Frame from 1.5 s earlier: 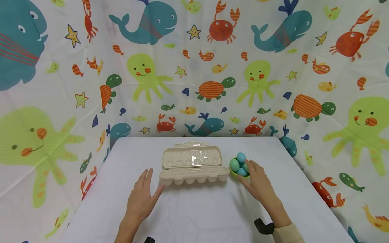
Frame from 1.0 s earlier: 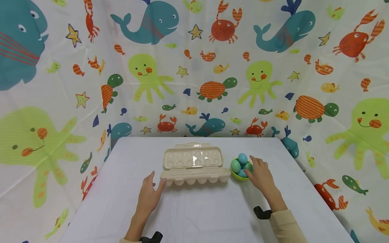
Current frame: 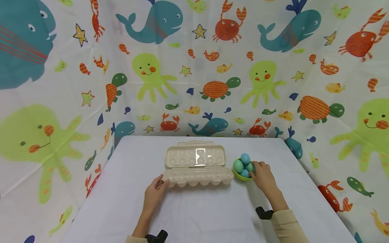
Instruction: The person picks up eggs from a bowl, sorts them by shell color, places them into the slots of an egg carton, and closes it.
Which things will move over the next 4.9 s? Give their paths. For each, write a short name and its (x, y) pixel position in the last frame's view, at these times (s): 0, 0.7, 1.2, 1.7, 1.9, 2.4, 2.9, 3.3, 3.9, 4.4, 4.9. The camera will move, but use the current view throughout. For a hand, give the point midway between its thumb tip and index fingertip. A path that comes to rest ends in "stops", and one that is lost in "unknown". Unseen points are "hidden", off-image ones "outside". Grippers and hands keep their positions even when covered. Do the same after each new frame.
green egg: (250, 167) (249, 166) (225, 159) (186, 166) (175, 169) (170, 175) stops
left hand: (161, 179) (161, 185) stops
right hand: (249, 169) (247, 168) (222, 160) (182, 167) (172, 170) (166, 176) (170, 175) (198, 163) (234, 163) (235, 164) (231, 162)

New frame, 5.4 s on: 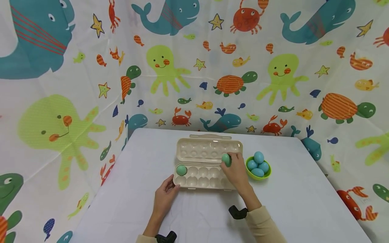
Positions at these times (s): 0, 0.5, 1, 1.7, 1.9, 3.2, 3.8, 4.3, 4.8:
green egg: (226, 159) (200, 163) (192, 170) stops
blue egg: (259, 157) (259, 157) (259, 157) (259, 157) (259, 157) (258, 156) (258, 155) (255, 155) (229, 154)
right hand: (222, 158) (196, 163) (188, 170) (190, 169) (197, 165) (255, 154) (257, 154) (253, 153) (225, 153)

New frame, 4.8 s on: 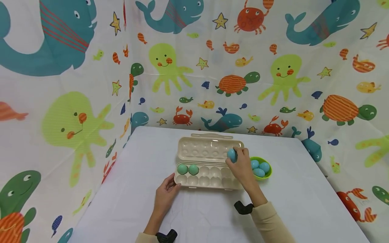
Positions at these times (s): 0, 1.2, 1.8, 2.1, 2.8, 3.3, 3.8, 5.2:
blue egg: (232, 155) (181, 176) stops
right hand: (228, 153) (177, 177) (176, 179) (177, 177) (190, 169) (212, 161) (235, 159) (248, 165)

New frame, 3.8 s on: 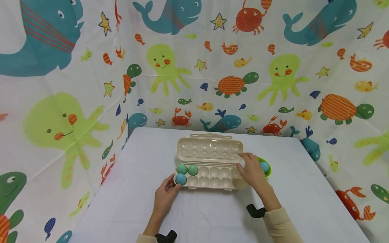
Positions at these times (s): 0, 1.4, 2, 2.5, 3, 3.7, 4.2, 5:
blue egg: hidden (250, 164) (250, 163) (251, 161) (252, 157) (230, 160) (207, 169) (196, 176)
right hand: (236, 160) (248, 165) (248, 165) (248, 161) (249, 157) (225, 159) (202, 168) (191, 176)

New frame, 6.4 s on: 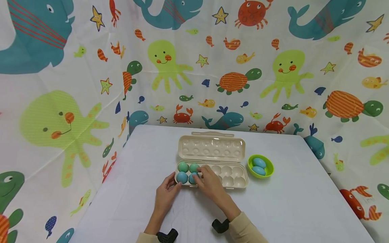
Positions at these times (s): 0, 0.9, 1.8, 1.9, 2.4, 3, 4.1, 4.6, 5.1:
blue egg: (259, 163) (259, 163) (259, 163) (259, 163) (259, 163) (257, 163) (257, 161) (258, 157) (252, 156)
right hand: (191, 174) (199, 170) (231, 158) (235, 157) (251, 159) (253, 164) (255, 160) (255, 156) (249, 155)

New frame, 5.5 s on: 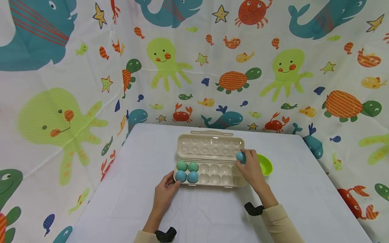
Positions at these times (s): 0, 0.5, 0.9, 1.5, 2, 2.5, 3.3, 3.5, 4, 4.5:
blue egg: (241, 157) (227, 162) (207, 170) (202, 175) (204, 178) stops
right hand: (237, 156) (221, 162) (203, 170) (197, 174) (198, 177) (207, 171) (246, 156) (252, 156) (255, 160) (252, 164)

